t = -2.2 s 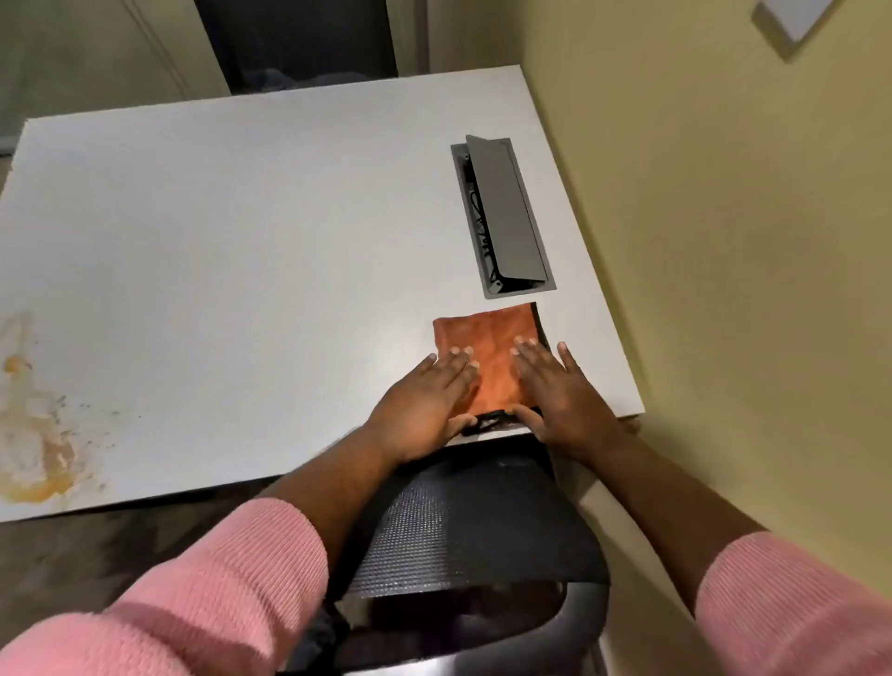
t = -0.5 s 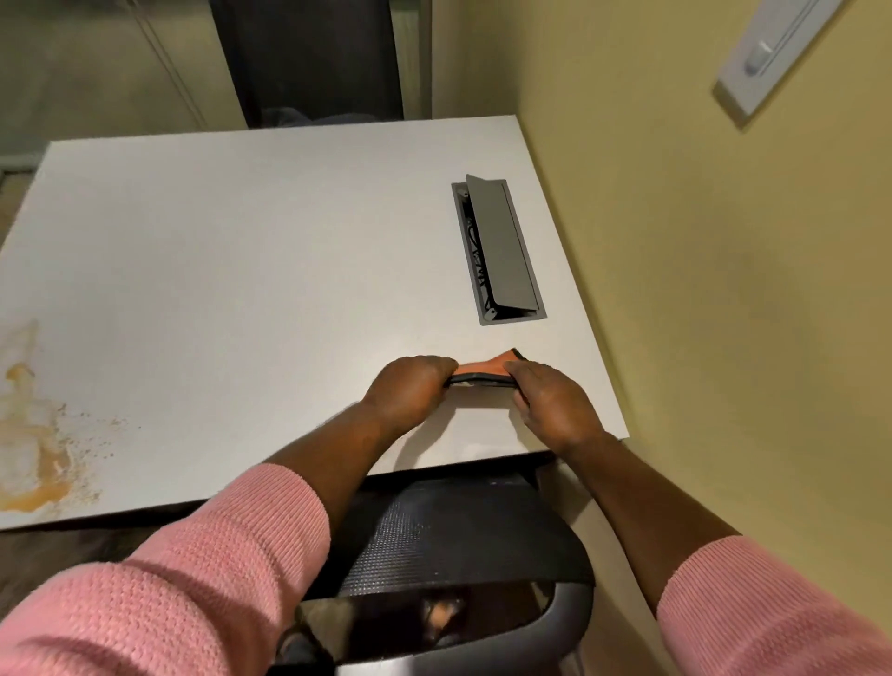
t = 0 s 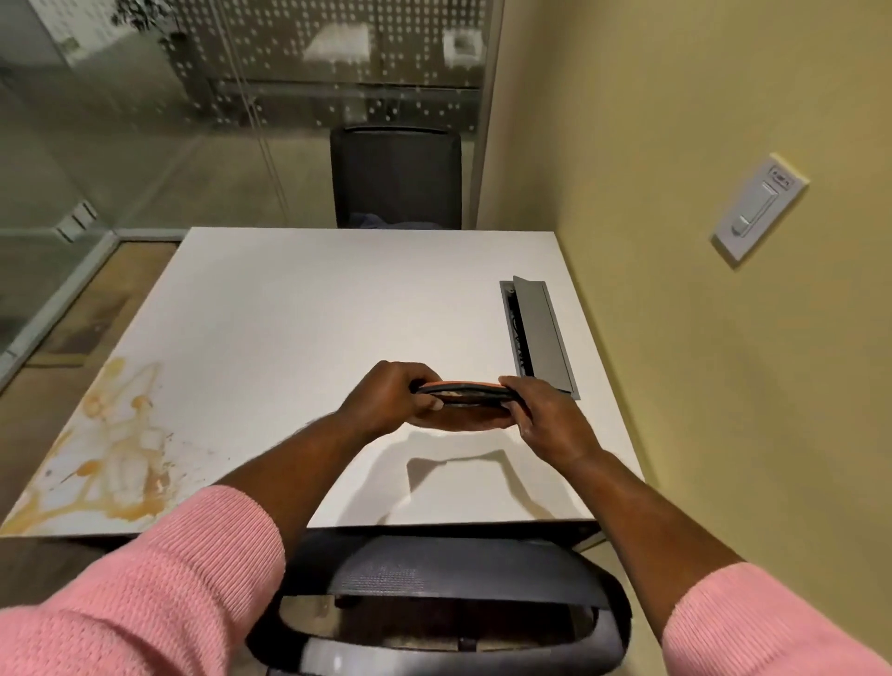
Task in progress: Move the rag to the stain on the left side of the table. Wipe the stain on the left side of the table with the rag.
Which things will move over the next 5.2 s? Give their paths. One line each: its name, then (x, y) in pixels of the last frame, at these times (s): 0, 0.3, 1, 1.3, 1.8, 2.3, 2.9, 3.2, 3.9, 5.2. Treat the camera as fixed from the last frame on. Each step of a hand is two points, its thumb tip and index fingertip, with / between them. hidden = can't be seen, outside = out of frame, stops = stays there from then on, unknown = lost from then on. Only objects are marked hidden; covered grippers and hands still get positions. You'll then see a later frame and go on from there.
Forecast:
orange rag with black trim: (466, 403) (387, 397) (106, 417) (80, 421) (122, 427) (148, 477) (167, 483) (167, 478) (185, 475) (166, 460)
left hand: (436, 407)/(440, 397) (345, 384)/(347, 370) (47, 403)/(54, 383) (25, 411)/(32, 395) (62, 440)/(78, 426) (113, 543)/(118, 518) (207, 481)/(196, 443) (210, 468)/(203, 437) (217, 473)/(225, 442) (180, 460)/(200, 435)
right hand: (513, 403)/(506, 378) (427, 377)/(427, 352) (151, 406)/(138, 389) (110, 402)/(107, 388) (157, 431)/(151, 422) (171, 523)/(167, 508) (238, 464)/(255, 435) (242, 466)/(258, 435) (242, 466)/(256, 433) (232, 462)/(249, 431)

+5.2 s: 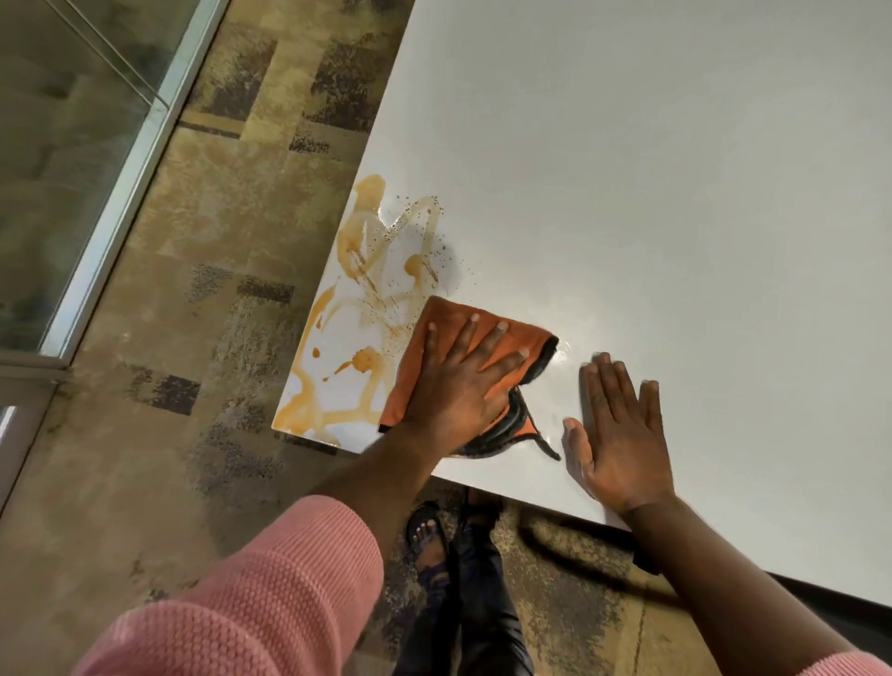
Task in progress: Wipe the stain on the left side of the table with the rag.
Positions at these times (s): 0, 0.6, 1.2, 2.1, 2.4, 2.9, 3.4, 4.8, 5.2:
orange rag with black trim: (468, 376) (459, 421) (388, 357) (354, 389) (335, 420) (344, 362) (379, 385) (453, 400) (443, 374)
left hand: (501, 392)/(516, 351) (493, 438)/(503, 389) (420, 350)/(426, 311) (383, 391)/(390, 345) (359, 421)/(358, 375) (379, 365)/(382, 322) (414, 388)/(425, 342) (318, 380)/(296, 338) (318, 383)/(299, 340)
right hand: (577, 417)/(594, 367) (562, 404)/(578, 356) (563, 406)/(581, 357) (498, 385)/(509, 336) (499, 386)/(511, 336) (499, 385)/(510, 336) (498, 386)/(509, 336) (352, 411)/(416, 350) (363, 372)/(377, 330)

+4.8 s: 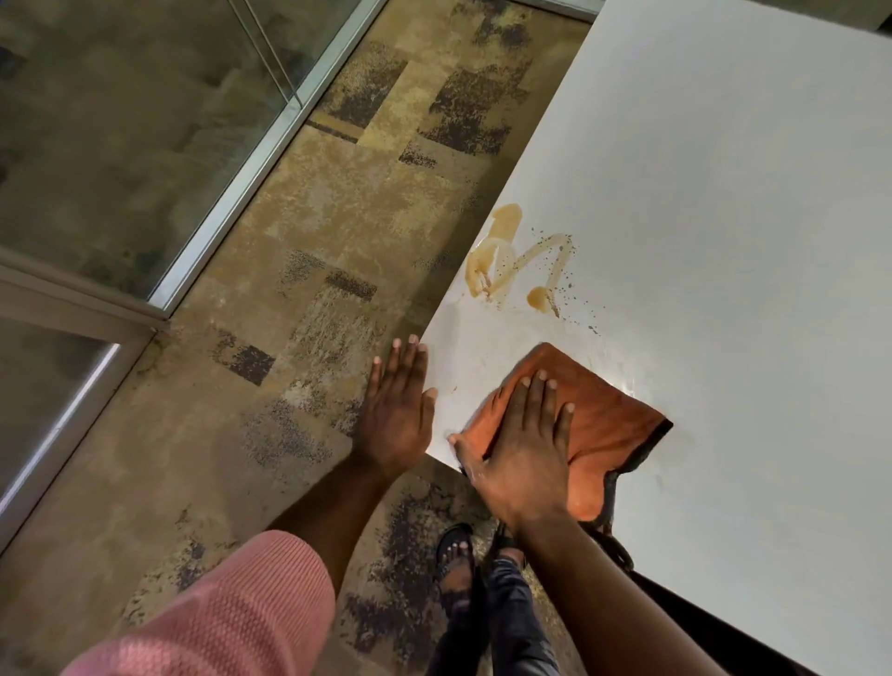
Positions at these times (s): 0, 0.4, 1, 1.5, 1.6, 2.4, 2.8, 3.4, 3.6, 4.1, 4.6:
orange rag with black trim: (563, 439) (555, 411) (569, 426) (520, 405) (511, 428) (542, 415) (556, 409) (553, 408) (558, 418) (563, 448) (561, 386)
left hand: (429, 389)/(416, 345) (426, 391)/(416, 347) (432, 375)/(423, 331) (431, 373)/(426, 331) (430, 372)/(426, 330) (429, 371)/(426, 330) (429, 375)/(426, 332) (428, 374)/(426, 331) (429, 374)/(427, 332) (450, 364)/(444, 321) (458, 366)/(452, 322)
right hand: (463, 427)/(530, 381) (479, 392)/(493, 353) (495, 428)/(514, 387) (452, 423)/(466, 396) (441, 447)/(458, 419) (482, 450)/(497, 398) (497, 442)/(519, 387) (526, 404)/(535, 375) (534, 425)/(537, 396) (532, 452)/(535, 418) (539, 397)/(534, 373)

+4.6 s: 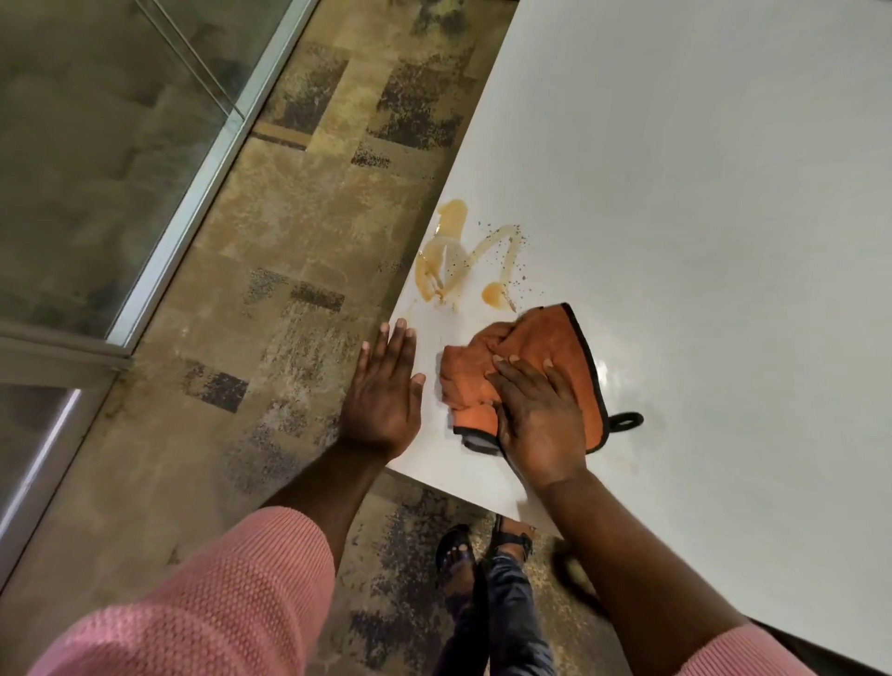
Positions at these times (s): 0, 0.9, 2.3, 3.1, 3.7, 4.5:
orange rag with black trim: (524, 383) (508, 232) (535, 469) (540, 433) (576, 513) (507, 431)
left hand: (417, 375)/(406, 330) (417, 372)/(402, 328) (524, 476)/(501, 424) (566, 439)/(543, 394) (587, 509)/(571, 462) (523, 437)/(506, 406)
right hand: (503, 397)/(496, 372) (459, 230)/(479, 194) (554, 491)/(544, 443) (656, 478)/(649, 424) (667, 495)/(654, 437) (657, 494)/(652, 435)

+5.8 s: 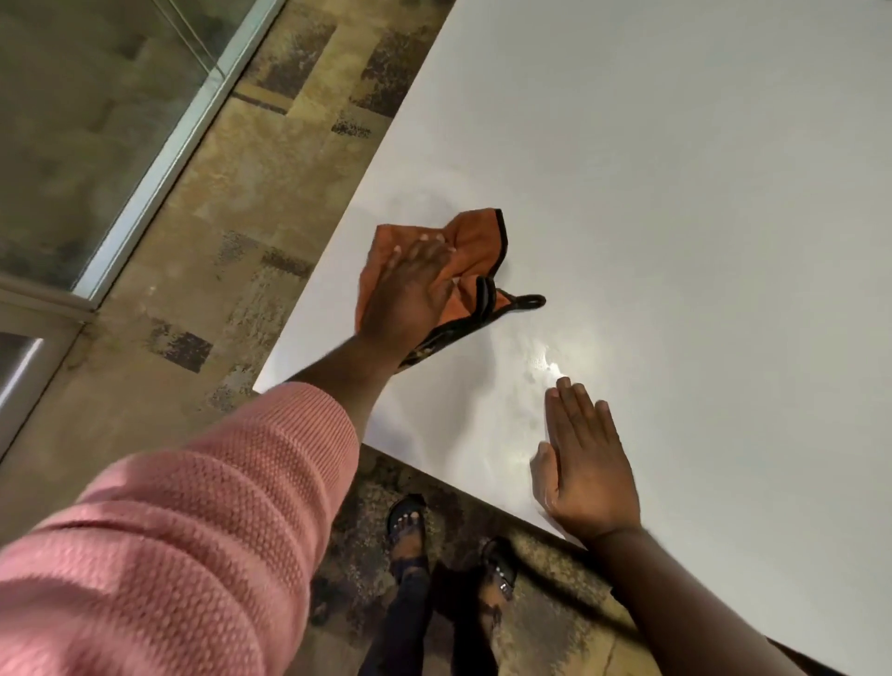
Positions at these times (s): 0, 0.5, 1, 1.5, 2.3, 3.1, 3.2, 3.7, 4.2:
orange rag with black trim: (432, 286) (460, 409) (544, 314) (516, 472) (478, 308) (409, 180) (377, 229) (384, 198) (298, 366)
left hand: (443, 280)/(442, 252) (485, 418)/(482, 373) (569, 325)/(565, 288) (546, 495)/(548, 442) (499, 294)/(492, 262) (419, 179)/(409, 155) (387, 220)/(376, 194) (395, 190)/(372, 167) (297, 351)/(271, 342)
right hand: (548, 446)/(554, 394) (563, 449)/(576, 390) (577, 443)/(605, 392) (609, 470)/(623, 411) (520, 409)/(542, 361) (487, 388)/(520, 343) stops

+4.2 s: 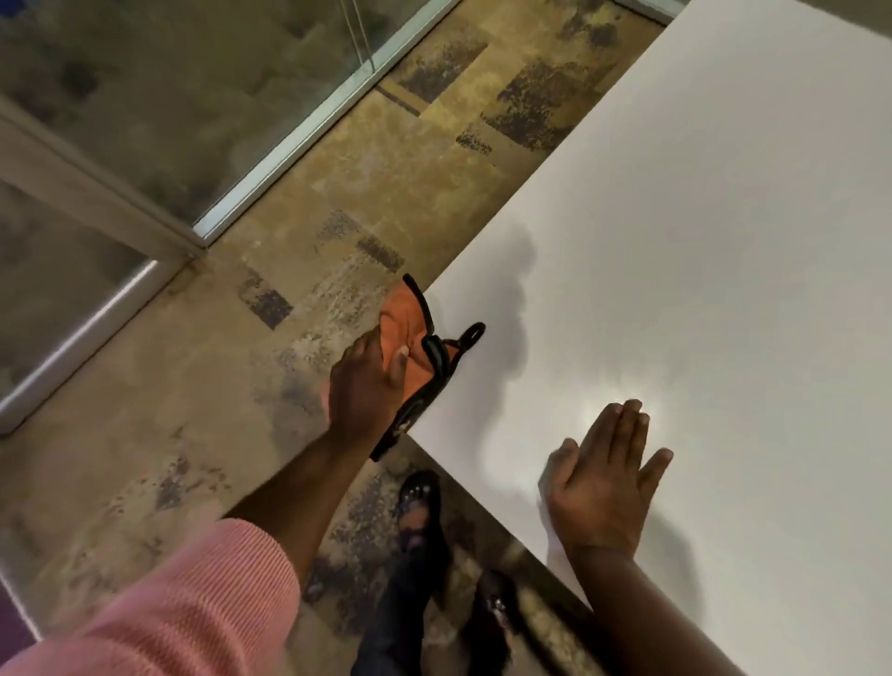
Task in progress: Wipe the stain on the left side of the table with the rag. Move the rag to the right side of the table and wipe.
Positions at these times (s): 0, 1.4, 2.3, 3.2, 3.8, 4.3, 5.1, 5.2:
orange rag with black trim: (394, 365) (400, 377) (537, 541) (388, 471) (437, 650) outside outside outside
left hand: (399, 352)/(376, 335) (400, 370)/(352, 360) (538, 540)/(506, 518) (404, 468)/(379, 434) (449, 628)/(452, 553) outside outside outside
right hand: (579, 449)/(622, 416) (549, 450)/(572, 405) (565, 449)/(574, 406) (565, 473)/(570, 416) (500, 649)/(471, 561) outside outside outside

